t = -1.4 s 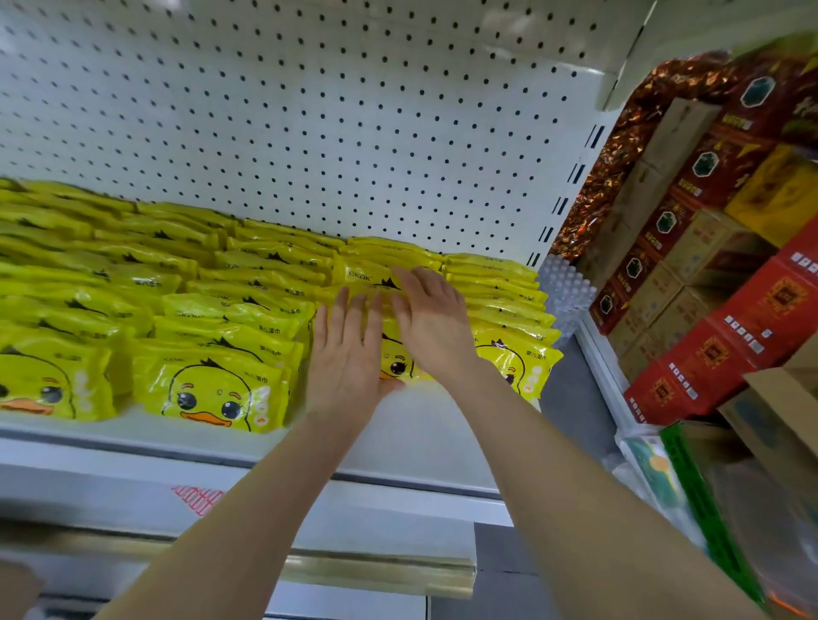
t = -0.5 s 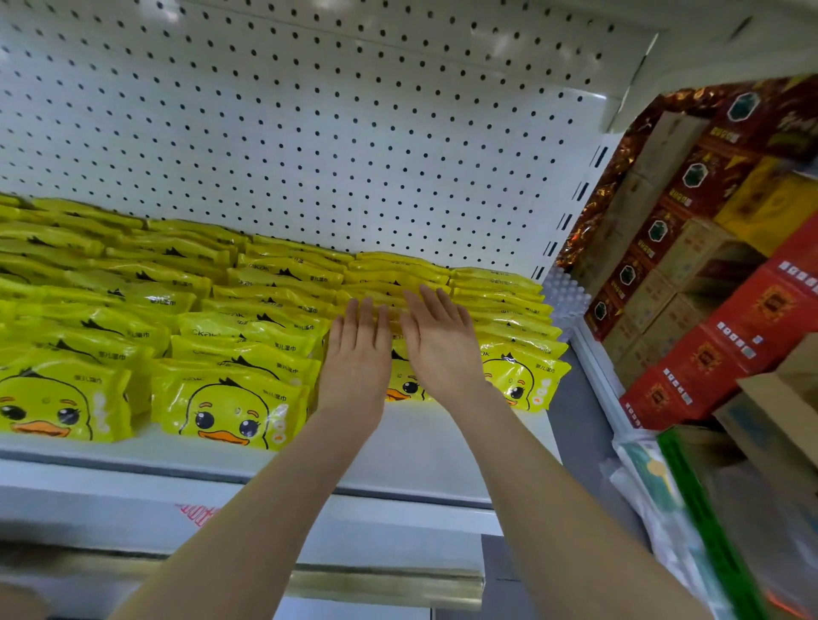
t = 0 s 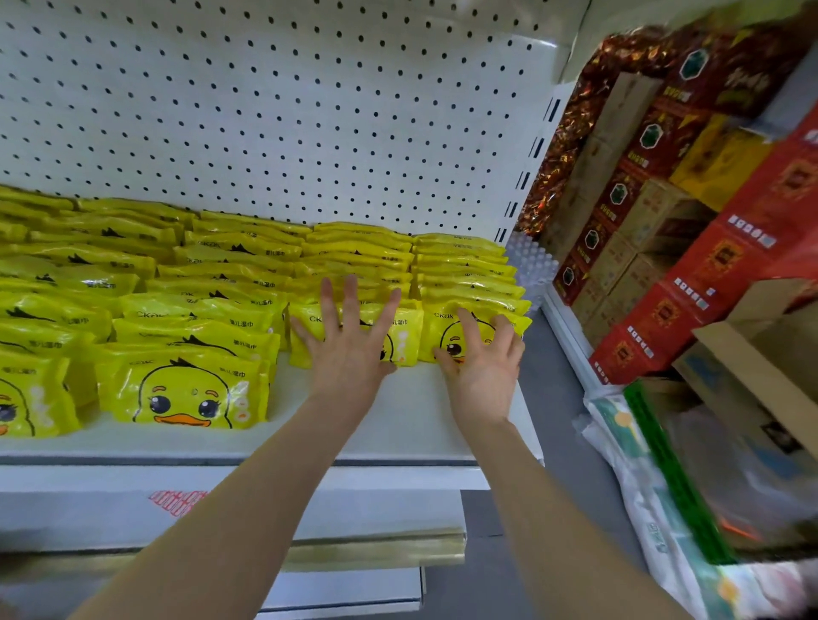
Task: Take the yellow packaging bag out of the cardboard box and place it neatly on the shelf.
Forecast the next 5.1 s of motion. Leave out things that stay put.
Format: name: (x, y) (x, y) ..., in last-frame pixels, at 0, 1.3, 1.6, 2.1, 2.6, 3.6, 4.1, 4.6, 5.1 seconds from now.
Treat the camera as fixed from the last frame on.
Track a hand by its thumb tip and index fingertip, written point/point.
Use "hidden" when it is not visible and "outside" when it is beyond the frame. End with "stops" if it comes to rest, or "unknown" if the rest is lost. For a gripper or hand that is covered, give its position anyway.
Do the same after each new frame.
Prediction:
yellow duck wipes pack: (23, 396) (23, 396) (23, 396) outside (34, 357) (32, 348) (49, 338) (41, 348) (41, 348)
yellow duck wipes pack: (182, 389) (182, 389) (182, 389) (194, 373) (207, 347) (198, 342) (216, 332) (210, 342) (210, 342)
left hand: (399, 375)/(389, 288) (333, 360)/(341, 302) (129, 422)/(66, 333) (81, 428)/(38, 317) (106, 400)/(79, 295) (69, 401)/(47, 353) (88, 381)/(69, 334) outside outside
right hand: (437, 351)/(459, 315) (397, 343)/(409, 305) (147, 414)/(163, 351) (167, 408)/(169, 343) (177, 382)/(188, 310) (182, 385)/(192, 361) (204, 374)/(206, 352) (65, 401)/(52, 346) outside

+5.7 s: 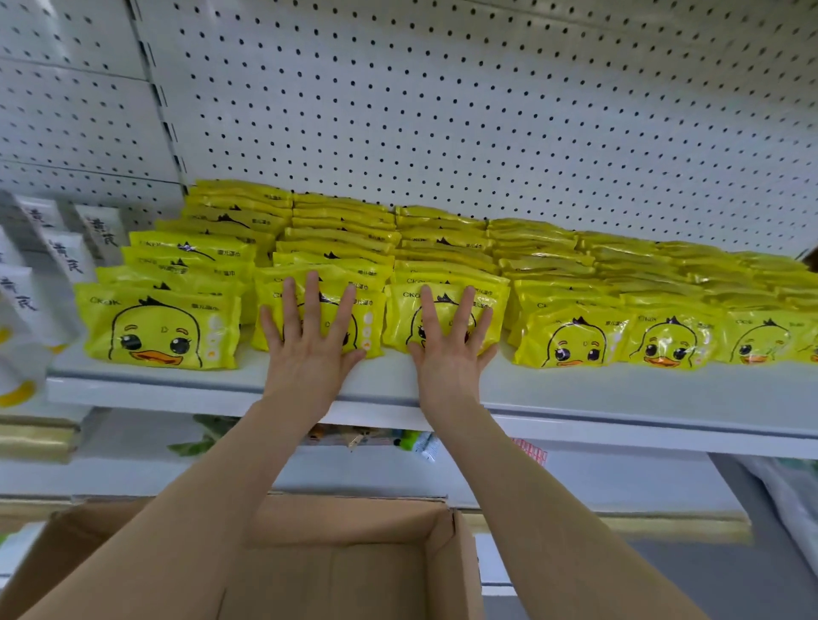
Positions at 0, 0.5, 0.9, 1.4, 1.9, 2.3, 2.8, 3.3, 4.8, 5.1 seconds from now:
yellow duck wipes pack: (159, 327) (159, 327) (159, 327) (159, 327) (159, 327) (159, 327) (159, 327) (159, 327) (184, 309) (198, 295)
yellow duck wipes pack: (317, 320) (326, 297) (325, 306) (331, 296) (336, 297) (332, 297) (331, 299) (331, 299) (295, 290) (289, 284)
yellow duck wipes pack: (445, 316) (445, 300) (443, 304) (446, 295) (448, 292) (445, 295) (444, 296) (443, 296) (436, 294) (436, 294)
yellow duck wipes pack: (573, 336) (573, 336) (573, 336) (573, 336) (573, 336) (573, 336) (562, 336) (562, 332) (551, 334) (551, 334)
left hand: (364, 344)/(342, 288) (368, 329)/(349, 267) (346, 343)/(334, 301) (356, 333)/(347, 301) (368, 332)/(360, 250) (391, 333)/(388, 263) (448, 341)/(465, 304) (450, 341)/(460, 298) (199, 340)/(182, 294) (212, 323)/(193, 282)
right hand: (413, 340)/(430, 287) (409, 320)/(428, 269) (419, 349)/(428, 323) (418, 335)/(426, 315) (407, 322)/(430, 253) (449, 322)/(450, 272) (538, 359)/(559, 342) (532, 355)/(557, 326) (304, 326)/(310, 306) (302, 324)/(311, 304)

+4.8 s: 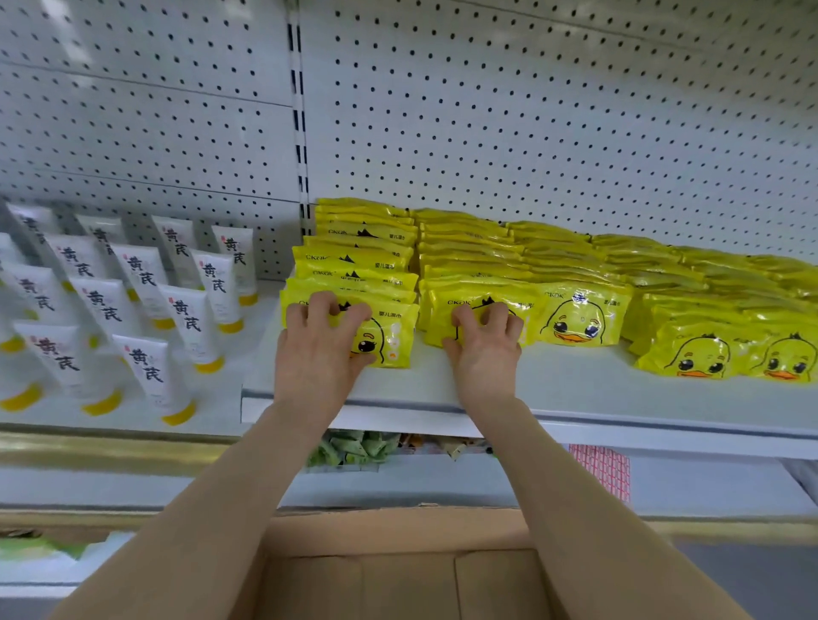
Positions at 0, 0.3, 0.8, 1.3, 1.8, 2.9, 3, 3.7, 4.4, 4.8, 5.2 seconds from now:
yellow duck wipes pack: (348, 330) (353, 317) (354, 314) (364, 323) (365, 327) (364, 338) (365, 340) (361, 331) (365, 315) (366, 318) (368, 326)
yellow duck wipes pack: (479, 314) (476, 309) (482, 309) (458, 286) (458, 286) (458, 286) (458, 286) (458, 286) (477, 306) (485, 314) (487, 315)
left hand: (368, 360)/(360, 317) (371, 343)/(362, 305) (377, 345)/(362, 306) (384, 281)/(342, 246) (378, 304)/(345, 258) (374, 333)/(354, 270) (375, 331)/(354, 270) (375, 328)/(354, 257) (390, 349)/(389, 266) (387, 277)/(362, 244) (325, 214)/(319, 210)
right hand: (451, 344)/(458, 326) (445, 342)/(458, 323) (456, 333)/(469, 324) (369, 229)/(370, 202) (352, 240)/(345, 228) (356, 228)/(347, 228) (351, 228)/(339, 225) (411, 246)/(409, 222) (444, 307)/(474, 276) (433, 271)/(443, 251) (401, 238)/(403, 239)

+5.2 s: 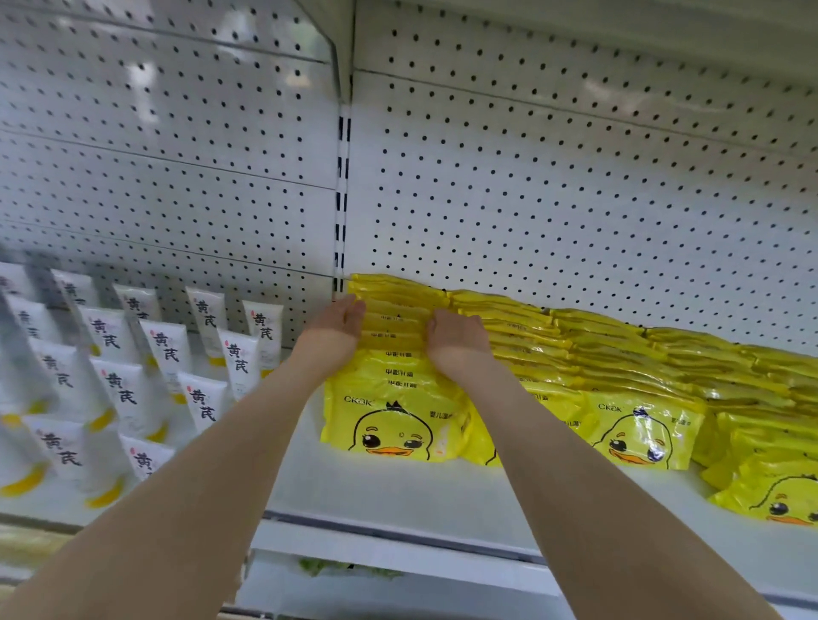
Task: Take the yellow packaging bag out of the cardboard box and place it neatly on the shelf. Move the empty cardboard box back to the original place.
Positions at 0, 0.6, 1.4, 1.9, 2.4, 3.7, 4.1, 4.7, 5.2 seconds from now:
yellow duck wipes pack: (777, 495) (777, 495) (777, 495) (777, 495) (777, 495) (777, 495) (790, 492) (776, 483) (794, 494)
left hand: (359, 302)/(352, 293) (363, 311)/(356, 291) (407, 457)/(431, 370) (401, 456)/(429, 369) (400, 461)/(403, 432) (527, 460)/(565, 384) (643, 483)/(681, 414) (638, 471)/(680, 416) outside/(615, 618)
right hand: (437, 328)/(438, 327) (444, 329)/(438, 308) (477, 446)/(505, 390) (473, 436)/(502, 381) (504, 475)/(515, 457) (622, 450)/(632, 391) (764, 497)/(803, 473) (738, 509)/(779, 481) outside

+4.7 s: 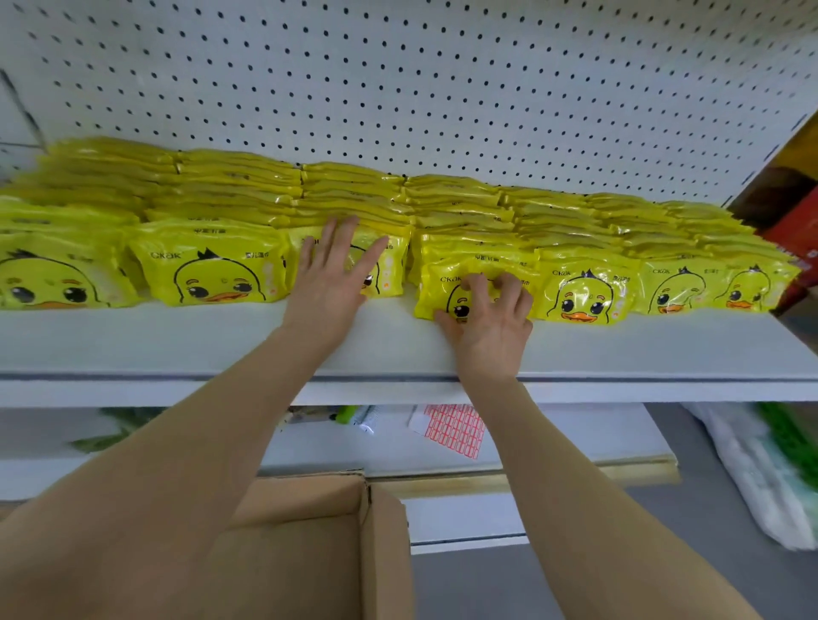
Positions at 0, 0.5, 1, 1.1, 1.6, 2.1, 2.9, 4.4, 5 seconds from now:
brown cardboard box: (262, 562) (262, 562) (262, 562) (262, 562) (269, 555) outside outside outside outside
left hand: (354, 300)/(377, 239) (221, 473)/(206, 396) outside outside outside outside outside outside outside
right hand: (438, 319)/(467, 288) (308, 453)/(327, 401) (186, 566)/(168, 500) (198, 551)/(171, 492) (232, 569)/(207, 527) outside unknown

